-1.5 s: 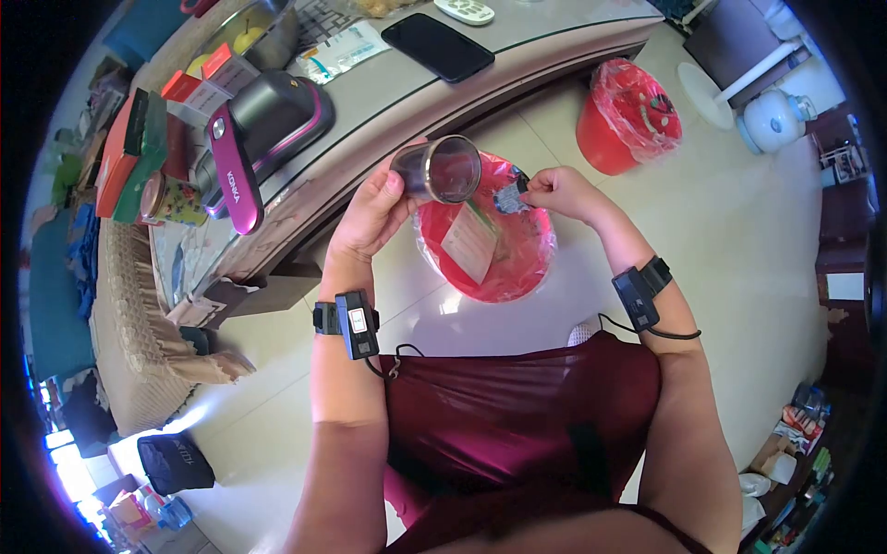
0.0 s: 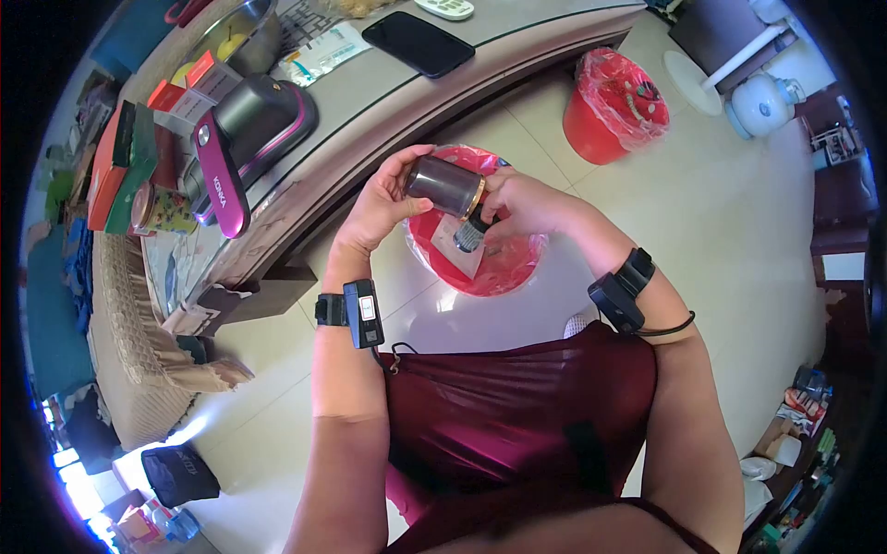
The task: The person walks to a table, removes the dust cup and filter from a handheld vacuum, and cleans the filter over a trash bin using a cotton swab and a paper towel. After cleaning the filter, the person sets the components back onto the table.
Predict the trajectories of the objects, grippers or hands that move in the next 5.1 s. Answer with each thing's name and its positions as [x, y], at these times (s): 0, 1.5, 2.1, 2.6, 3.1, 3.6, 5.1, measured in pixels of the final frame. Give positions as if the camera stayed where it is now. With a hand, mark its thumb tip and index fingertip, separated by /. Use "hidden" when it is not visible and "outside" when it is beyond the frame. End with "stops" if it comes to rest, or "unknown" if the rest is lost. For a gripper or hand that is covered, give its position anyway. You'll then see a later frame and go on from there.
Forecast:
translucent dust cup with gold rim: [445, 184] [355, 73] [355, 77] [347, 85] stops
small pleated vacuum filter: [471, 231] [490, 230] [496, 230] [490, 221] [477, 205] [482, 235] [425, 178]
white cotton swab packet: [324, 53] [324, 53] [324, 53] [324, 53] [324, 53] [324, 53] [317, 20]
left hand: [437, 209]/[432, 148] [367, 97]/[312, 90] [366, 107]/[321, 75] [368, 113]/[299, 77] [398, 139]/[383, 129] [471, 224]/[474, 213] [410, 172]/[401, 167]
right hand: [493, 243]/[492, 224] [513, 239]/[509, 224] [517, 240]/[515, 226] [510, 230]/[511, 217] [503, 213]/[498, 201] [507, 225]/[490, 211] outside

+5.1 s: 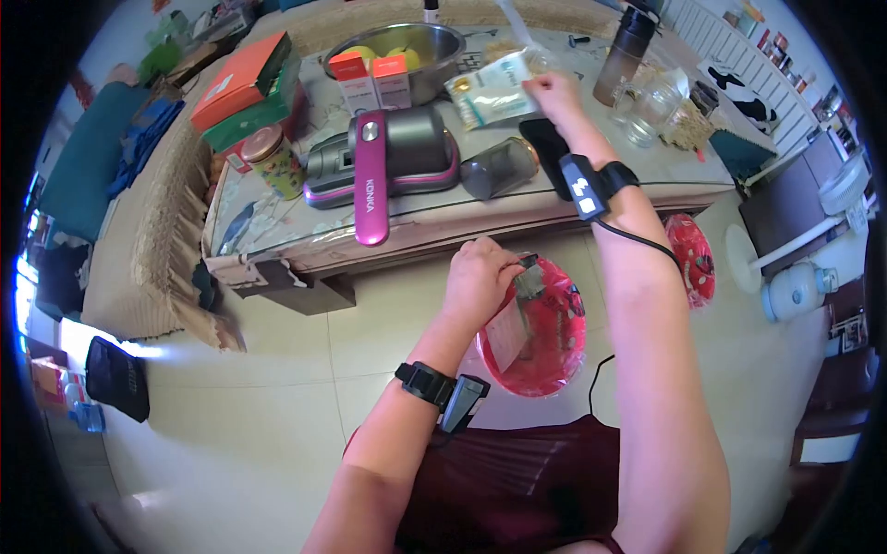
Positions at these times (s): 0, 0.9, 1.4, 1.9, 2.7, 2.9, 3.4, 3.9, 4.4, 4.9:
small pleated vacuum filter: [528, 280] [566, 288] [558, 312] [550, 303] [548, 306] [552, 310] [555, 317] [551, 304] [543, 288] [555, 287]
white cotton swab packet: [493, 90] [628, 235] [566, 277] [545, 267] [543, 276] [553, 280] [546, 283] [554, 266] [542, 268] [553, 267]
left hand: [518, 269]/[513, 261] [553, 279]/[547, 272] [547, 293]/[550, 289] [549, 290]/[545, 286] [541, 291]/[539, 289] [547, 291]/[540, 294] [552, 299]/[545, 300] [547, 286]/[539, 292] [537, 269]/[536, 275] [546, 267]/[548, 273]
right hand: [519, 81]/[529, 85] [662, 231]/[660, 225] [587, 279]/[586, 272] [563, 297]/[562, 288] [567, 294]/[563, 286] [580, 278]/[577, 271] [567, 294]/[567, 295] [566, 287]/[565, 276] [587, 275]/[581, 284] [596, 270]/[589, 275]

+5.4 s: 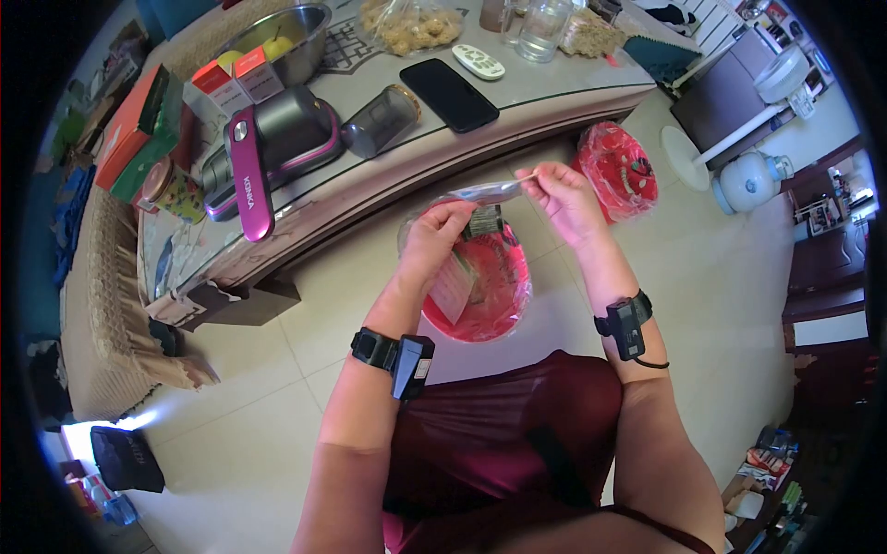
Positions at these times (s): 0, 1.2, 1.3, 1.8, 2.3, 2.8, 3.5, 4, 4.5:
small pleated vacuum filter: [484, 220] [451, 223] [452, 230] [472, 248] [484, 243] [464, 239] stops
white cotton swab packet: [482, 193] [495, 61] [495, 61] hidden hidden hidden hidden hidden hidden
cotton swab: [518, 181] [488, 171] [494, 196] [502, 252] [504, 245] [479, 249] [486, 246] [486, 246] [480, 250]
left hand: [467, 212]/[474, 209] [438, 229]/[431, 218] [438, 236]/[437, 227] [457, 254]/[460, 247] [477, 250]/[466, 240] [455, 251]/[440, 238] [456, 254]/[443, 239] [456, 259]/[445, 244] [452, 262]/[443, 248]
right hand: [542, 173]/[536, 171] [517, 168]/[517, 172] [513, 211]/[513, 212] [508, 272]/[504, 269] [513, 263]/[512, 263] [487, 265]/[485, 265] [496, 261]/[497, 260] [492, 260]/[494, 260] [488, 262]/[488, 261]

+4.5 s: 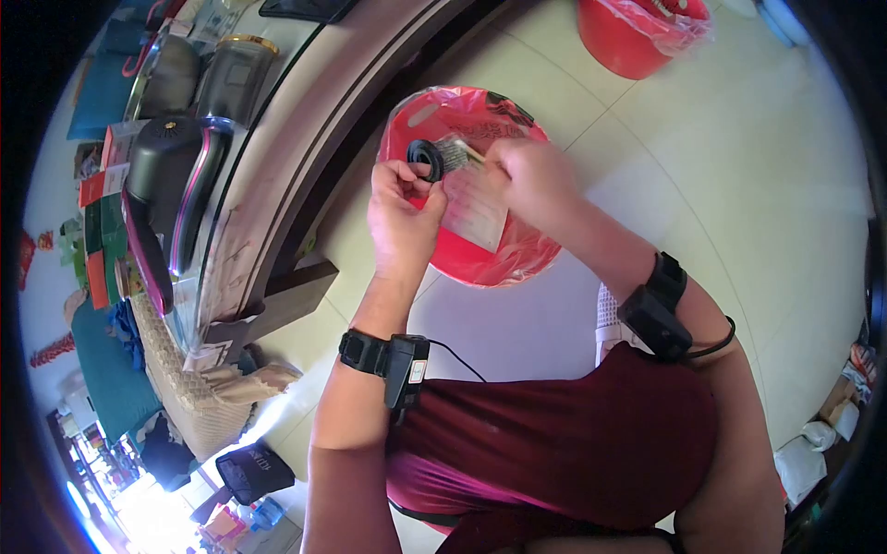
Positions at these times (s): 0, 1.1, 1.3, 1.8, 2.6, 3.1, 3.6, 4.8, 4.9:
cotton swab: [471, 154] [471, 135] [457, 148] [465, 145] [463, 147] [471, 144] [473, 146] [471, 145] [457, 154]
left hand: [439, 186]/[414, 175] [430, 169]/[412, 163] [430, 164]/[402, 158] [431, 170]/[395, 162] [438, 183]/[409, 168] [437, 185]/[412, 170] [436, 192]/[411, 174] [434, 185]/[408, 166] [433, 184]/[407, 165]

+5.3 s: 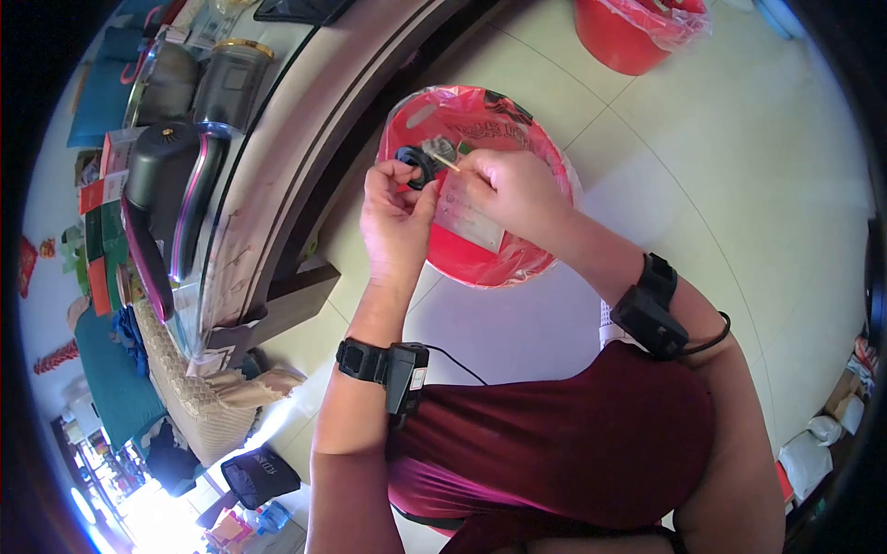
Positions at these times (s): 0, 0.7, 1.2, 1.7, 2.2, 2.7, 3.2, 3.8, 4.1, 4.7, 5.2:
small pleated vacuum filter: [425, 161] [421, 161] [419, 166] [410, 170] [416, 162] [421, 162] [423, 168] stops
cotton swab: [445, 162] [458, 155] [466, 155] [462, 150] [465, 145] [443, 163] [458, 162] [463, 163] [472, 157] [469, 166] [448, 170]
right hand: [469, 173]/[469, 167] [475, 173]/[477, 167] [487, 172]/[487, 167] [489, 162]/[491, 162] [491, 158]/[492, 157] [475, 174]/[477, 170] [486, 173]/[487, 171] [491, 176]/[491, 173] [496, 169]/[497, 168] [483, 177]/[487, 177] [478, 177]/[481, 176]

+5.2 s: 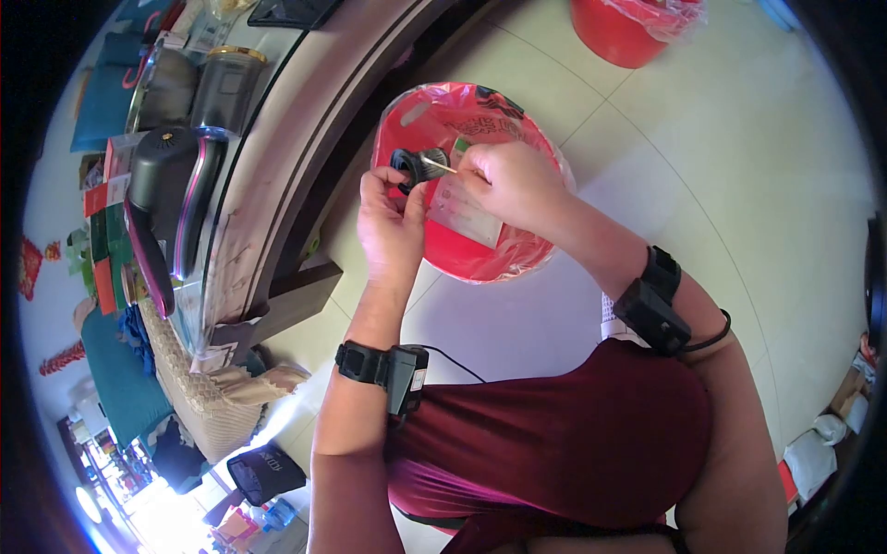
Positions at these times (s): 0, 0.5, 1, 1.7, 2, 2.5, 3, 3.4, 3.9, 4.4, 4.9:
cotton swab: [441, 166] [431, 168] [437, 162] [429, 166] [454, 156] [445, 161] [451, 181] [466, 180] [472, 164] [450, 158] [464, 159]
left hand: [424, 187]/[403, 178] [420, 180]/[395, 176] [413, 176]/[391, 174] [413, 172]/[392, 164] [418, 171]/[392, 160] [423, 174]/[393, 161] [420, 176]/[391, 163] [424, 182]/[397, 169] [430, 181]/[402, 165] [428, 180]/[406, 161] [425, 179]/[400, 167]
right hand: [471, 172]/[473, 171] [462, 181]/[464, 175] [471, 171]/[472, 171] [460, 179]/[462, 175] [478, 165]/[482, 163] [476, 169]/[478, 167] [481, 181]/[483, 179] [488, 179]/[491, 179] [490, 175]/[491, 173] [478, 173]/[481, 170] [489, 170]/[495, 169]

